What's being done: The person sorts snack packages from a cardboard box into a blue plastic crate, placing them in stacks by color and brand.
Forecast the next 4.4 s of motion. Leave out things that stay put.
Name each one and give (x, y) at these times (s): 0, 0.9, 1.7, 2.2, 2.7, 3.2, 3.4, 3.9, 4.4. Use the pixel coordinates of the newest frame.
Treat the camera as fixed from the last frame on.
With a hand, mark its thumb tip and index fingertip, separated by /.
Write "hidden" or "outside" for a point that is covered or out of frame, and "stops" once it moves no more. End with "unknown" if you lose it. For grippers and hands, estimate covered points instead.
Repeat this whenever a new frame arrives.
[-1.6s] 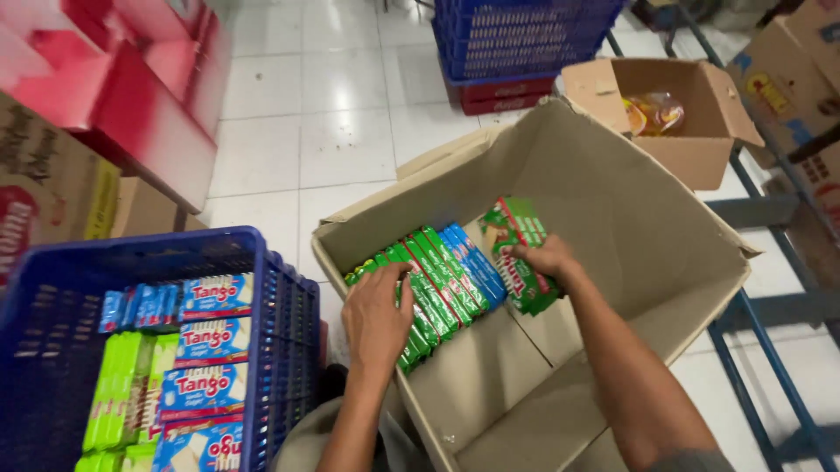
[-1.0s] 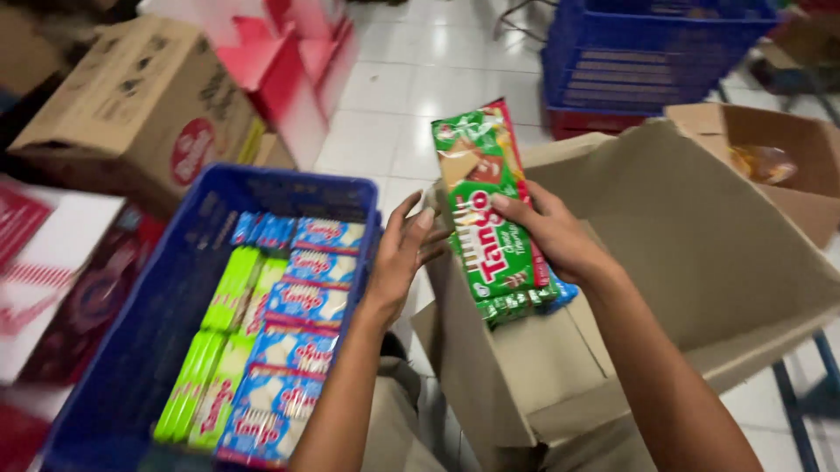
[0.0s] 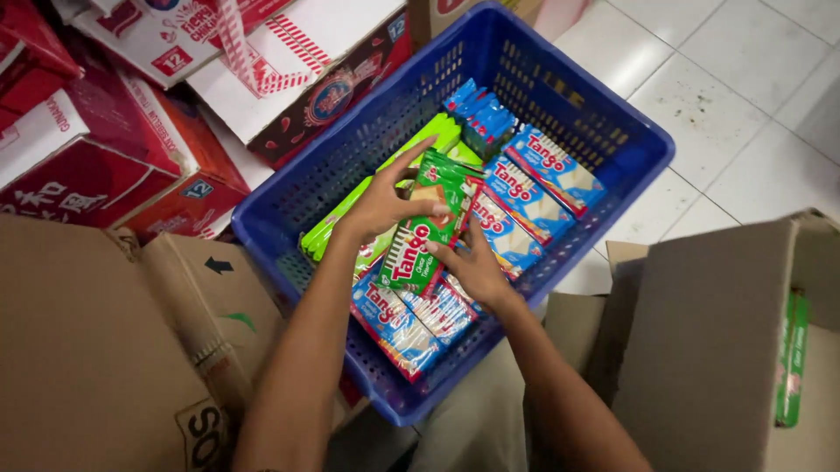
stack of green Tango wafer packs: (428, 226) (418, 196) (347, 259) (352, 243) stops
stack of green Tango wafer packs: (791, 361) (791, 361) (791, 361) (791, 361) (791, 361) (824, 358) (820, 365) outside outside
left hand: (449, 214)/(431, 131) (431, 195)/(433, 157) (419, 223)/(401, 199) (586, 182)/(556, 134) outside outside outside outside outside
right hand: (423, 241)/(455, 203) (422, 198)/(452, 168) (465, 208)/(467, 193) (764, 114)/(769, 95) outside (829, 341)/outside (802, 356)/(834, 372) outside outside

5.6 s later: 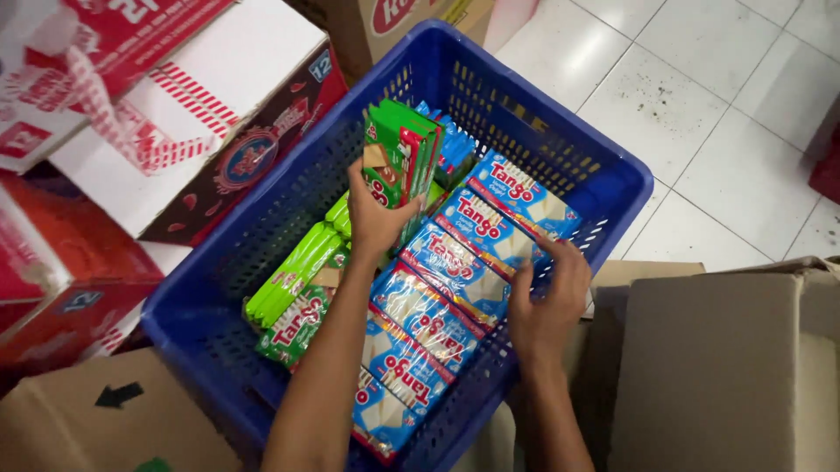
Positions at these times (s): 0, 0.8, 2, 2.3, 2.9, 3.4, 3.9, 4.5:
stack of green Tango wafer packs: (398, 160) (401, 200) (394, 223) stops
stack of green Tango wafer packs: (734, 401) (734, 401) (734, 401) (734, 401) (734, 401) (733, 393) (763, 392) outside
left hand: (423, 201)/(371, 159) (414, 220)/(410, 180) (372, 290)/(348, 259) (373, 292)/(348, 267) (794, 374)/(798, 298) outside outside outside
right hand: (528, 265)/(538, 245) (515, 254)/(521, 245) (530, 286)/(526, 281) (504, 276)/(503, 269) outside (751, 371)/(768, 349) (753, 387)/(798, 378) outside

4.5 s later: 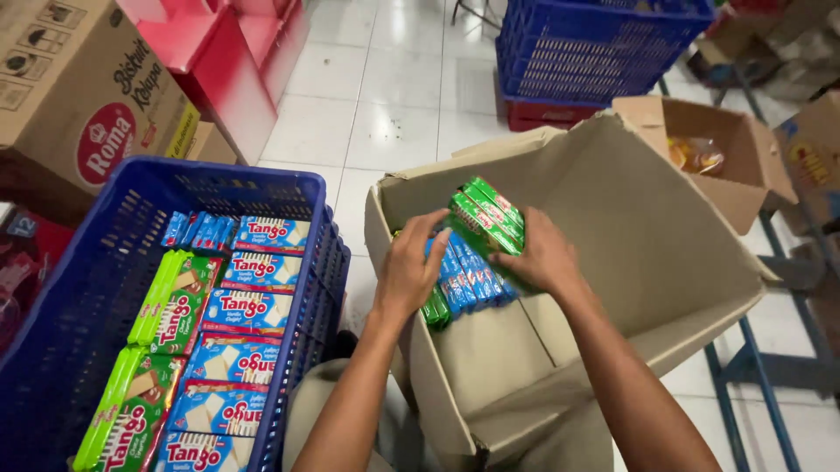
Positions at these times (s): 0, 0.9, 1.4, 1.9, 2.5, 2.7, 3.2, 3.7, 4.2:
stack of green Tango wafer packs: (491, 229) (257, 247) (236, 278) (188, 285) (148, 291) (138, 289) (121, 338) (86, 407) (96, 409)
left hand: (446, 234)/(449, 210) (191, 300)/(179, 271) (211, 319)/(204, 319) (156, 308)/(146, 319) (113, 312)/(78, 314) (116, 322)/(64, 327) (126, 362)/(56, 372) (114, 374)/(56, 399) (125, 382)/(79, 400)
right hand: (491, 257)/(518, 225) (349, 231)/(342, 174) (222, 251)/(245, 218) (191, 258)/(208, 228) (172, 264)/(183, 241) (151, 275)/(156, 236) (160, 310)/(136, 280) (125, 368)/(82, 348) (184, 333)/(166, 325)

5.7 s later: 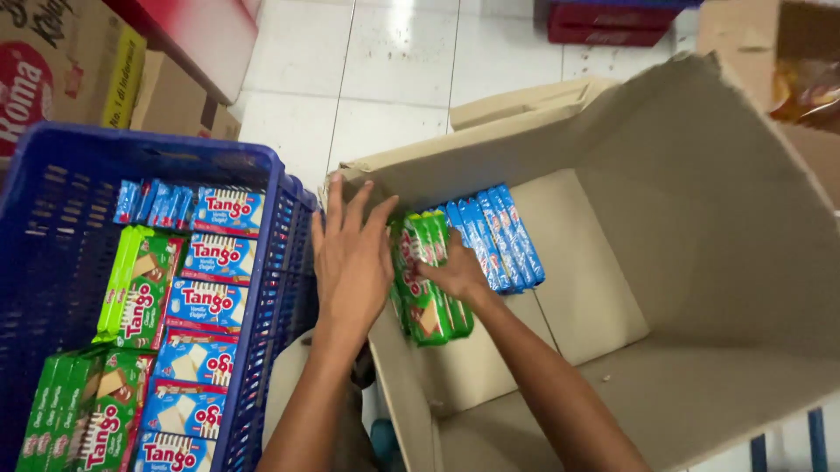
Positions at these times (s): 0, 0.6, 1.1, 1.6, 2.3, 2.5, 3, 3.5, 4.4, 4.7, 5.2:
stack of green Tango wafer packs: (433, 278) (517, 281) (235, 352) (189, 274) (137, 220) (107, 220) (100, 251) (90, 285) stops
left hand: (382, 232)/(396, 202) (384, 311)/(376, 265) (98, 382)/(146, 309) (128, 314)/(115, 304) (117, 249)/(68, 214) (93, 251)/(40, 216) (111, 275)/(71, 240) (108, 325)/(61, 290) (136, 300)/(61, 287) (232, 228)/(148, 185) (474, 227)/(483, 186)
right hand: (413, 267)/(448, 232) (523, 263)/(501, 242) (128, 378)/(171, 317) (130, 312)/(157, 237) (126, 251)/(86, 233) (181, 281)/(123, 246) (184, 298)/(140, 277) (206, 311)/(172, 285) (162, 305)/(151, 289) (280, 230)/(252, 206) (551, 255)/(563, 242)

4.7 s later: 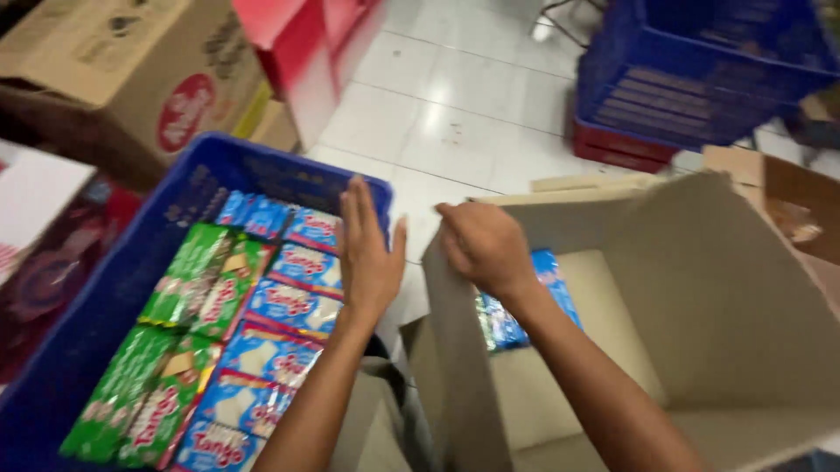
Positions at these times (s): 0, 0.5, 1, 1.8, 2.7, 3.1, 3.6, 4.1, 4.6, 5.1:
stack of blue Tango wafer packs: (556, 288) (556, 288) (548, 287) (600, 324) (336, 284) (230, 398) (224, 443) outside outside outside
left hand: (404, 223)/(360, 180) (558, 266)/(566, 237) (523, 276)/(516, 258) (575, 288)/(577, 267) (207, 306)/(225, 283) (202, 345)/(182, 334) (204, 398)/(177, 402) (205, 425)/(172, 422) (208, 419)/(172, 409) (402, 255)/(387, 221)
right hand: (446, 228)/(437, 207) (597, 313)/(603, 306) (550, 272)/(575, 272) (587, 308)/(618, 319) (289, 308)/(344, 252) (187, 413)/(236, 351) (202, 448)/(239, 396) outside/(249, 453) outside/(247, 439) (461, 218)/(471, 223)

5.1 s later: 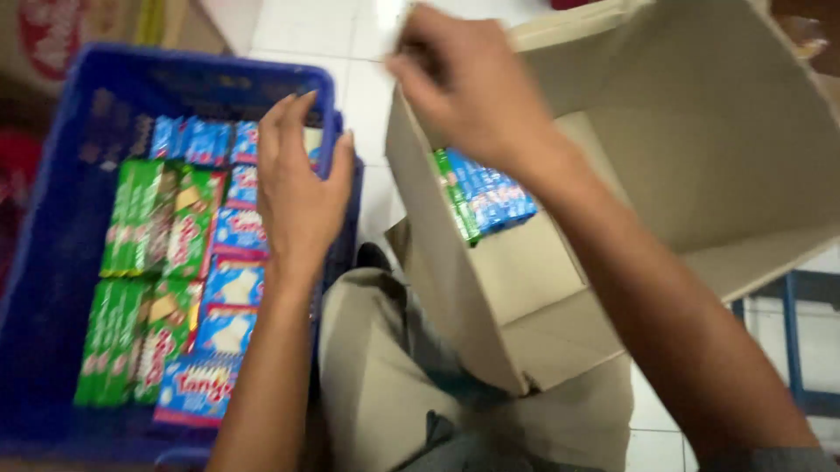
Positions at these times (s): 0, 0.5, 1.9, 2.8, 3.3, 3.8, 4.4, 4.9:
stack of blue Tango wafer packs: (509, 197) (509, 181) (522, 214) (142, 341) (213, 343) (217, 344) (235, 354) (235, 354)
left hand: (341, 137)/(311, 96) (499, 153)/(500, 116) (352, 167)/(379, 148) (88, 278)/(88, 272) (173, 308)/(170, 306) (191, 319)/(191, 332) (210, 271)/(183, 244) (472, 137)/(490, 113)
right hand: (395, 66)/(409, 70) (512, 162)/(525, 151) (510, 198)/(498, 151) (151, 331)/(189, 260) (211, 331)/(229, 306) (223, 350)/(244, 319) (159, 213)/(134, 172) (512, 201)/(512, 184)

